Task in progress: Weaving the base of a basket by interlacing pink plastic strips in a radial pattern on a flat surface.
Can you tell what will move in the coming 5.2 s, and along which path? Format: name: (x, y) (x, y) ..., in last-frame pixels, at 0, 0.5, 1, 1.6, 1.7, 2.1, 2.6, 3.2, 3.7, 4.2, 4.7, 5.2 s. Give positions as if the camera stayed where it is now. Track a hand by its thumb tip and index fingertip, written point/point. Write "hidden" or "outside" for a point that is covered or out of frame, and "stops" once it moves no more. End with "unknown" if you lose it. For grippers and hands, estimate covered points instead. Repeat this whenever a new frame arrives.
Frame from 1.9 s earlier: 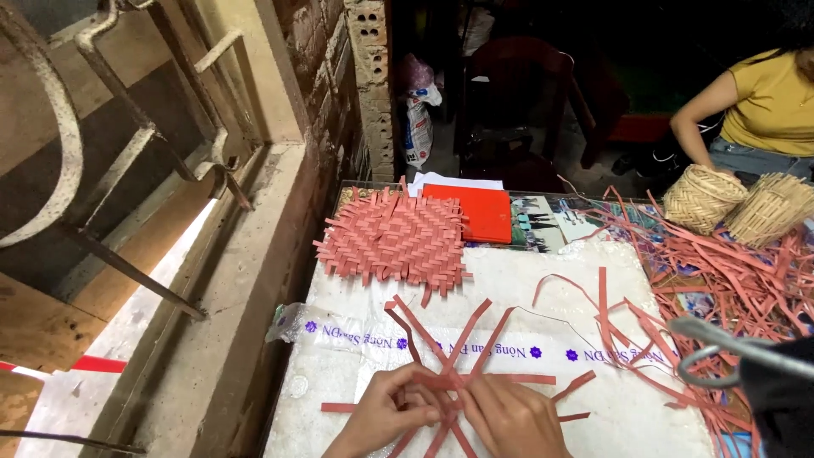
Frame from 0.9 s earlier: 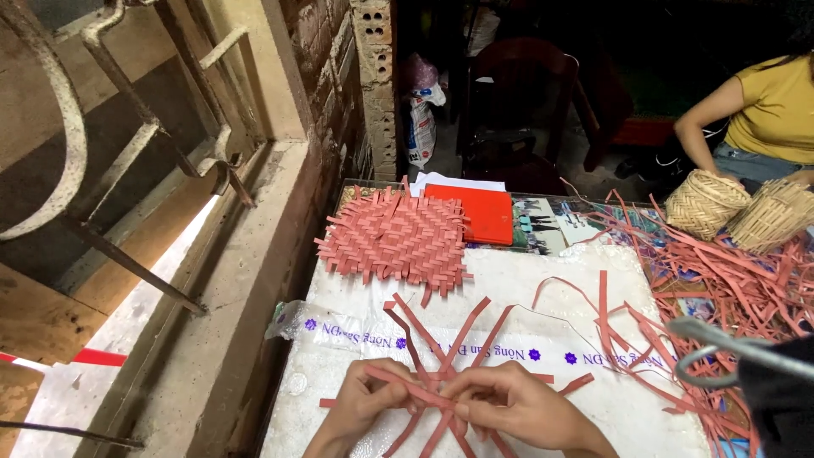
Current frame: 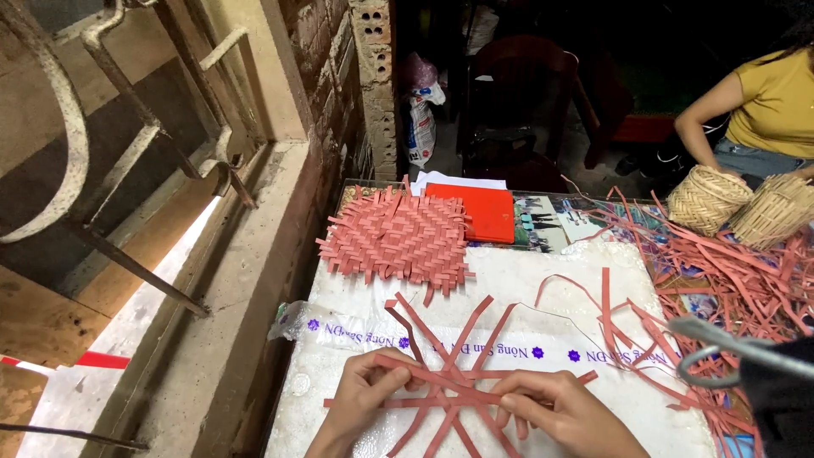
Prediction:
single pink plastic strip: (452, 385) hidden hidden (528, 334) (515, 332) (439, 314) (442, 324) (575, 275) (531, 317) (421, 400) (413, 442) (445, 341)
left hand: (409, 369)/(418, 371) (425, 448)/(426, 457) (408, 455)/outside (448, 408)/(457, 390) (448, 408)/(454, 391) (436, 382)/(436, 384) (434, 362)/(434, 339) (430, 363)/(448, 360) (435, 369)/(444, 383) (444, 393)/(463, 355) (445, 400)/(469, 377) (447, 408)/(474, 387)

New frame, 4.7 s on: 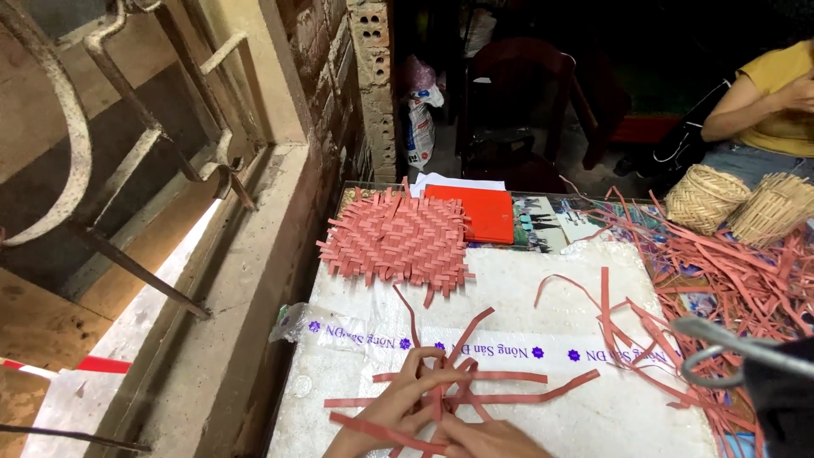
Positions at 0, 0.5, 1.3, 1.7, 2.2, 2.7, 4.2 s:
single pink plastic strip: (413, 443) (445, 342) (438, 355) (456, 354) (455, 356) (447, 355) (446, 360)
left hand: (445, 400)/(468, 377) (447, 408)/(474, 387) (423, 365)/(403, 315) (463, 415)/(436, 354) (462, 416)/(424, 356) (459, 420)/(421, 349) (459, 415)/(424, 356)
right hand: (447, 449)/(449, 447) (467, 338)/(470, 342) (486, 347)/(484, 349) (491, 344)/(486, 344) (495, 352)/(509, 353) (471, 390)/(448, 356) (461, 375)/(450, 359)

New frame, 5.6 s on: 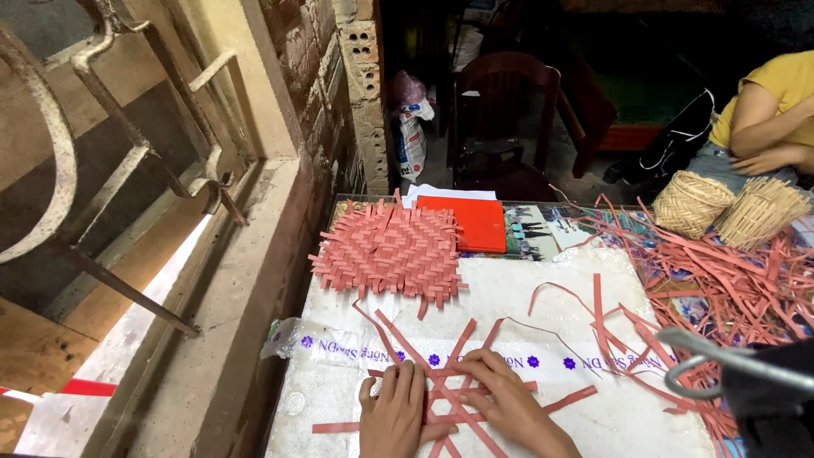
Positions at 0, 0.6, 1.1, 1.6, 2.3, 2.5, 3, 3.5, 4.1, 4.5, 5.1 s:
radial lattice of pink strips: (440, 407) (440, 407) (443, 407) (443, 405) (463, 400) (480, 350) (477, 368) (453, 407) (436, 394) (429, 402) (430, 398)
single pink plastic strip: (443, 373) (442, 374) (451, 371) (456, 368) (469, 353) (464, 322) (434, 375) (412, 385) (399, 393) (407, 384) (406, 372)
left hand: (457, 430)/(413, 370) (454, 435)/(418, 370) (420, 383)/(437, 371) (410, 384)/(434, 370) (401, 390)/(446, 360) (414, 345)/(451, 314) (414, 384)/(419, 333) (401, 417)/(393, 364) (386, 408)/(384, 364) (425, 430)/(401, 394) (443, 447)/(404, 382)
right hand: (459, 391)/(449, 368) (460, 391)/(448, 371) (461, 394)/(451, 369) (473, 435)/(488, 423) (504, 425)/(507, 393) (551, 351)/(532, 331) (546, 333)/(520, 324) (491, 374)/(481, 369) (468, 380)/(450, 365) (446, 427)/(433, 417) (441, 435)/(432, 419)

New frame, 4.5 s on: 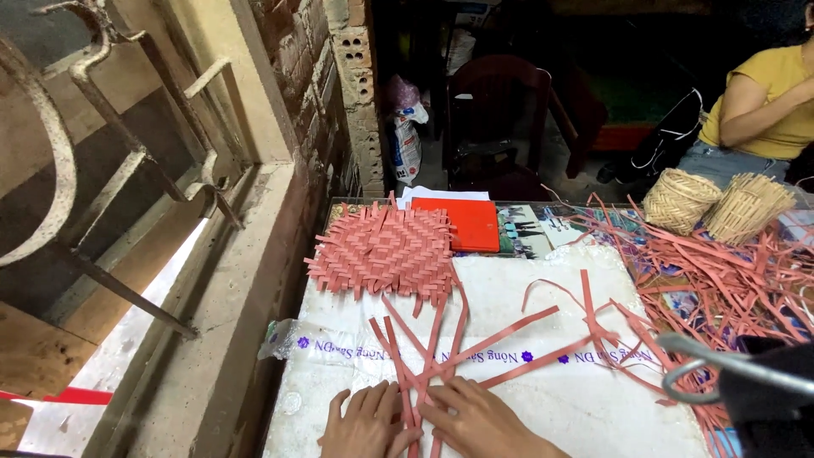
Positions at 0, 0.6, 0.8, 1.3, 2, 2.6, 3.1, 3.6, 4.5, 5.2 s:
left hand: (420, 424)/(396, 390) (438, 442)/(399, 378) (428, 443)/(403, 373) (422, 449)/(406, 371) (420, 451)/(412, 378) (405, 452)/(411, 361) (410, 451)/(415, 362) stops
right hand: (440, 421)/(428, 411) (436, 428)/(427, 413) (436, 425)/(428, 410) (415, 346)/(410, 339) (413, 334)/(409, 333) (416, 337)/(404, 327) (419, 332)/(415, 335) (414, 335)/(410, 331) (440, 399)/(441, 371) (449, 408)/(441, 375)

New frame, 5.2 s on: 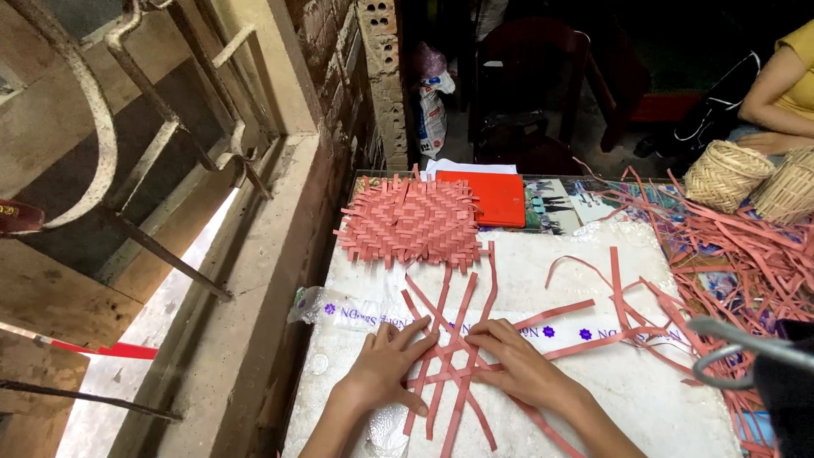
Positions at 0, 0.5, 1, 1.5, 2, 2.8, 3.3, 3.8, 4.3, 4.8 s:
single pink plastic strip: (426, 358) (428, 356) (428, 356) (434, 333) stops
left hand: (427, 415)/(437, 335) (429, 417)/(437, 335) (448, 388)/(437, 336) (447, 379)/(434, 334) (442, 377)/(434, 337) (466, 401)/(436, 346) (462, 418)/(438, 332) stops
right hand: (469, 375)/(462, 344) (470, 368)/(461, 346) (463, 372)/(463, 351) (463, 369)/(460, 349) (464, 369)/(461, 351) (470, 369)/(462, 348) (465, 396)/(458, 348) stops

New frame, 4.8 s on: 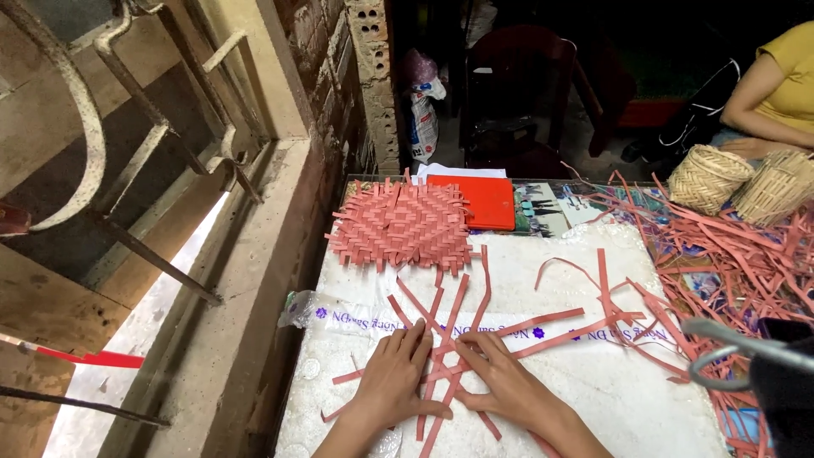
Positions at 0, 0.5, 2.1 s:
single pink plastic strip: (429, 331) (430, 344) (428, 349)
right hand: (457, 392)/(449, 344) (562, 359)/(548, 341) (749, 393)/(753, 383)

